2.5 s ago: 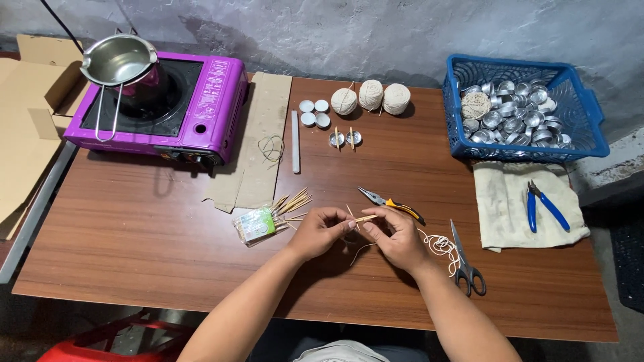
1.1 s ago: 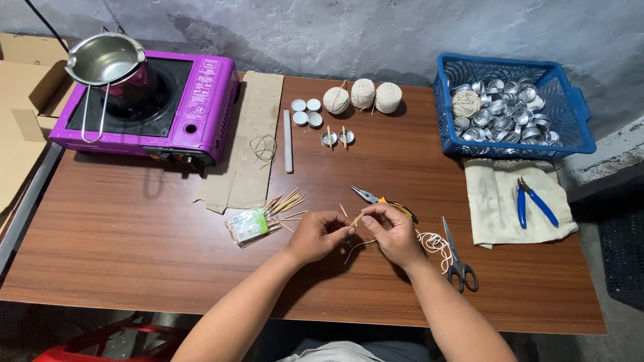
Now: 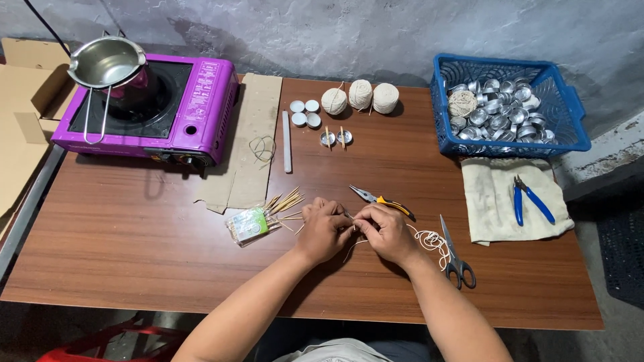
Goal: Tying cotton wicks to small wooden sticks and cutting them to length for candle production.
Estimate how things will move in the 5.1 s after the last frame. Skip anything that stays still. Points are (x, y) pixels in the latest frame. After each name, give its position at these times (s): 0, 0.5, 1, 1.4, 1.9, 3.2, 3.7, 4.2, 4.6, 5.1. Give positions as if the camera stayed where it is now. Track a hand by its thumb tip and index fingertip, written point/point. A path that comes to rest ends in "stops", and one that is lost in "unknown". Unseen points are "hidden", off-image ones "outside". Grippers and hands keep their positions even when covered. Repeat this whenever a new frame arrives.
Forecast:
wooden wick-holder sticks: (352, 220) (360, 218) (358, 216) (327, 187) (330, 190) (337, 207) stops
left hand: (352, 229)/(351, 228) (352, 228)/(351, 225) (353, 229)/(351, 224) (326, 198)/(326, 198) (330, 201)/(330, 202) (329, 216)/(328, 224) (330, 215)/(325, 225) (330, 215)/(328, 221) stops
right hand: (356, 219)/(354, 221) (365, 211)/(364, 212) (366, 207)/(364, 207) (356, 221)/(357, 214) (363, 211)/(363, 214) (483, 118)/(483, 112) (493, 108)/(496, 97) (370, 140)/(376, 134) (370, 147)/(373, 127) (361, 150)/(362, 130)

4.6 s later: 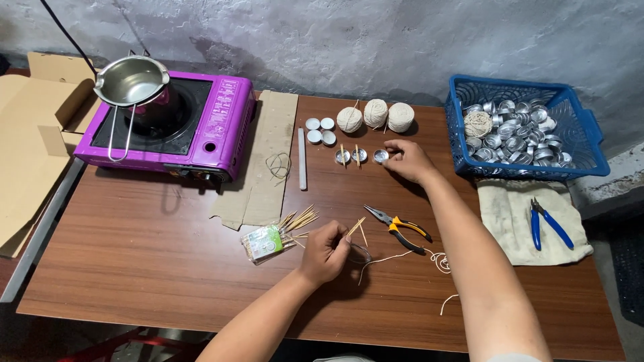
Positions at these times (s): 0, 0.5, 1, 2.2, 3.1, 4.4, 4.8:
wooden wick-holder sticks: (355, 227) (355, 230) (350, 211) (379, 152) (374, 153) stops
left hand: (348, 236)/(346, 241) (349, 237)/(347, 242) (348, 222)/(350, 222) (362, 238)/(361, 235) (362, 240)/(363, 238) (350, 245)/(350, 241) (307, 214)/(304, 208)
right hand: (385, 165)/(387, 145) (375, 168)/(376, 147) (366, 210)/(362, 205) (382, 161)/(391, 157) (385, 158)/(389, 155) (363, 229)/(361, 226) (370, 225)/(371, 225)

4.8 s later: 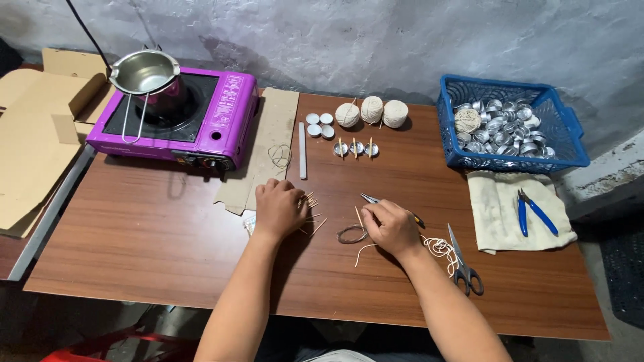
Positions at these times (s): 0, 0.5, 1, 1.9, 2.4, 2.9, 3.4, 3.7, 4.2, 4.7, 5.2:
wooden wick-holder sticks: hidden hidden hidden (311, 206) (336, 207) (344, 210) (347, 206) (346, 205) (345, 207) (346, 210) (360, 225)
left hand: (305, 202)/(303, 197) (304, 208)/(304, 205) (304, 204)/(309, 204) (310, 206)/(308, 204) (337, 208)/(336, 205) (342, 218)/(345, 213) (346, 214)/(350, 207) (345, 213)/(349, 206) (346, 209)/(346, 201) (349, 213)/(351, 207) (360, 233)/(363, 225)
right hand: (364, 212)/(365, 212) (365, 209)/(364, 211) (373, 205)/(370, 208) (378, 203)/(376, 207) (374, 204)/(374, 209) (374, 206)/(373, 210) (365, 213)/(364, 212) (365, 253)/(358, 250) (360, 258)/(359, 258) (384, 243)/(380, 245) (371, 216)/(366, 217)

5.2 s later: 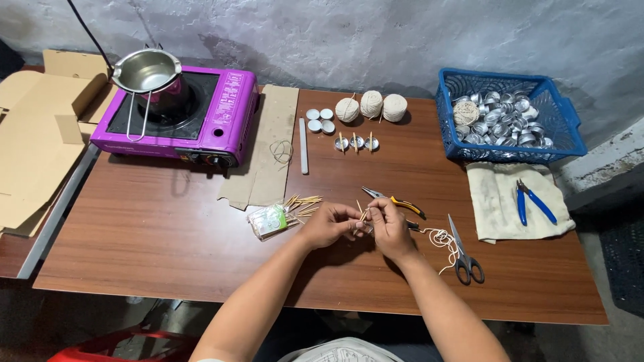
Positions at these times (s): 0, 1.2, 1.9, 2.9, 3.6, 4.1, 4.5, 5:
right hand: (374, 207)/(369, 208) (374, 210)/(368, 211) (370, 213)/(364, 214) (364, 219)/(361, 218) (367, 214)/(364, 214) stops

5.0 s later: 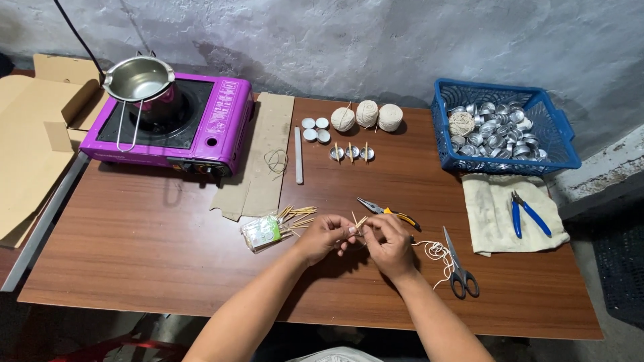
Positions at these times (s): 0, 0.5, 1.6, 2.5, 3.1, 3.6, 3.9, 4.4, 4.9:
black-handled scissors: (458, 267) (458, 267) (458, 267) (459, 271) (449, 260) (379, 266) (378, 269) (382, 272) (372, 272)
right hand: (366, 226)/(365, 223) (363, 228)/(364, 227) (360, 230)/(359, 233) (462, 287)/(469, 268) (439, 283)/(444, 268) (392, 287)/(370, 261) (403, 276)/(370, 264) (381, 295)/(375, 263) (378, 298)/(354, 278)

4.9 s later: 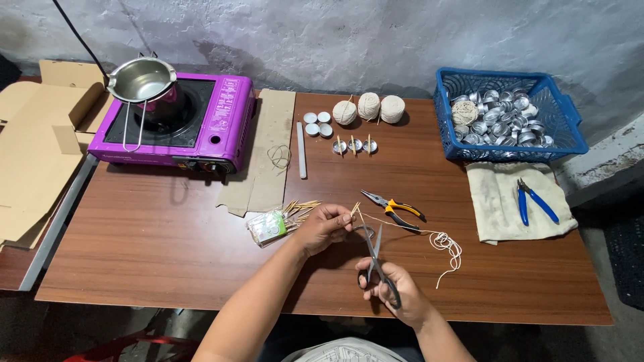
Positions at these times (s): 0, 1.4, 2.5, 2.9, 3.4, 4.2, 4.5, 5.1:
wooden wick-holder sticks: (354, 210) (355, 212) (346, 199) (341, 195) (336, 191) (334, 191) (333, 201) (350, 209)
black-handled scissors: (374, 260) (366, 252) (459, 238) (477, 251) stops
coil of thin dark wire: (360, 233) (360, 233) (360, 233) (360, 233) (360, 233) (392, 219) (357, 217) (354, 219)
left hand: (350, 219)/(350, 224) (351, 220)/(351, 227) (345, 208)/(346, 211) (340, 202)/(342, 206) (336, 197)/(339, 198) (335, 196)/(337, 197) (336, 204)/(337, 208) (352, 216)/(353, 216)
right hand: (381, 286)/(357, 268) (363, 265)/(352, 251) (444, 252)/(463, 249) (467, 266)/(486, 276) (386, 251)/(382, 239) (396, 216)/(389, 212) (366, 216)/(360, 211) (362, 219)/(358, 216)

